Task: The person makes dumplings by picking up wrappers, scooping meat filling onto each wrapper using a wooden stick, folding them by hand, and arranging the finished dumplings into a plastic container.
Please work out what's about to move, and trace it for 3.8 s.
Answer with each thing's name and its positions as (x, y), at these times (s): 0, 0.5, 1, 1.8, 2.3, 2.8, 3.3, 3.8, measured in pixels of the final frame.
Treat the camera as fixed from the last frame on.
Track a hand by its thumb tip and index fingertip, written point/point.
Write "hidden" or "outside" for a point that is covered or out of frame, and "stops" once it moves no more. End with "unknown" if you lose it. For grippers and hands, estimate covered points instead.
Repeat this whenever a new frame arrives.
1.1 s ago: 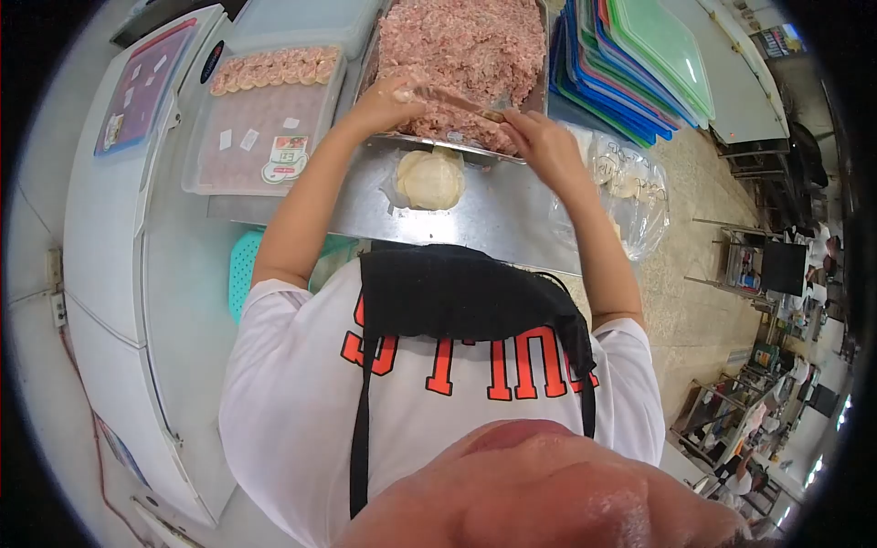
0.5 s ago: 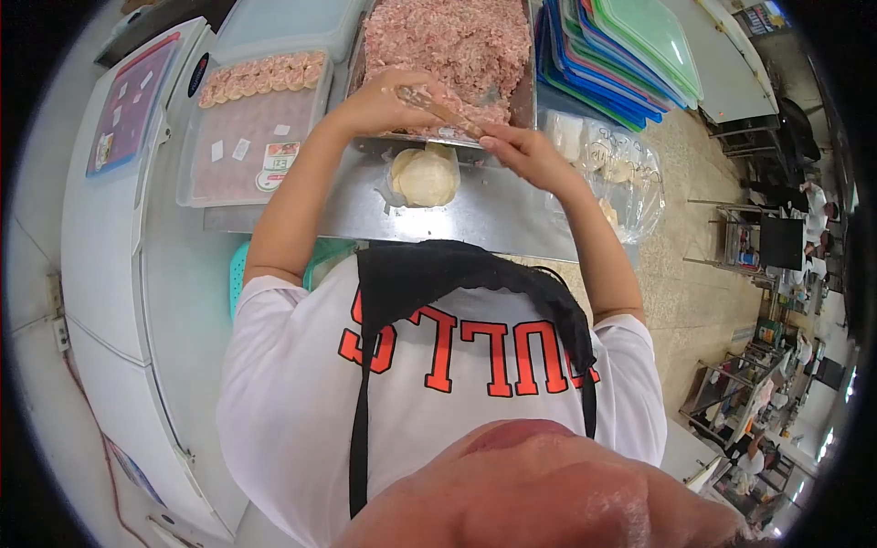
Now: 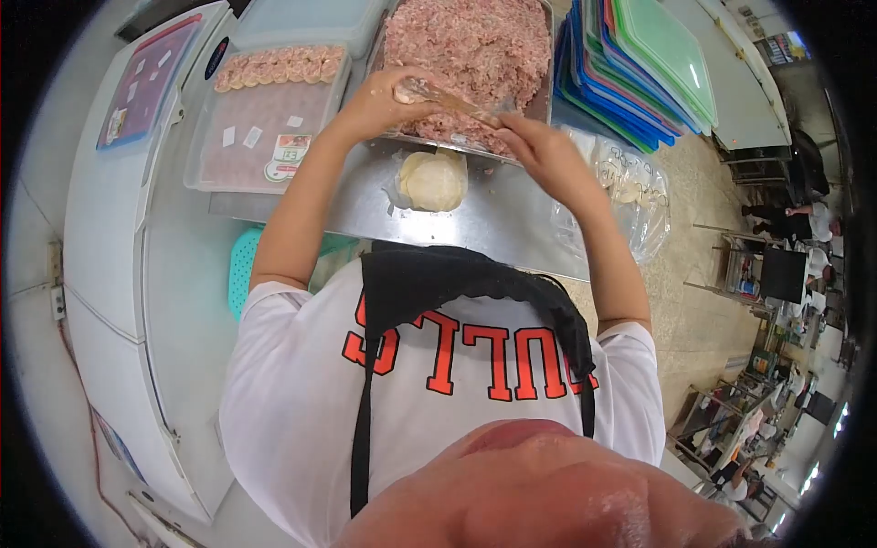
wooden filling stick: (462, 105) (491, 85) (494, 96) (480, 107) (463, 114) (446, 122) (431, 129) (441, 110)
meat-filled dumpling: (408, 92) (301, 93) (323, 82) stops
round dumpling wrapper: (434, 181) (434, 181) (434, 181) (441, 180) (424, 168) (347, 120) (323, 119) (368, 99)
left hand: (436, 107)/(428, 79) (313, 103)/(296, 83) (326, 89)/(317, 50) (427, 176)/(434, 163) (409, 161)/(413, 152) (331, 110)/(337, 100) (302, 110)/(305, 100) (332, 86)/(351, 77)
right hand: (507, 130)/(505, 113) (510, 115)/(497, 121) (505, 118)/(495, 120) (512, 115)/(520, 118) (481, 132)/(496, 133) (467, 116)/(485, 117) (449, 129)/(458, 131) (444, 121)/(451, 129)

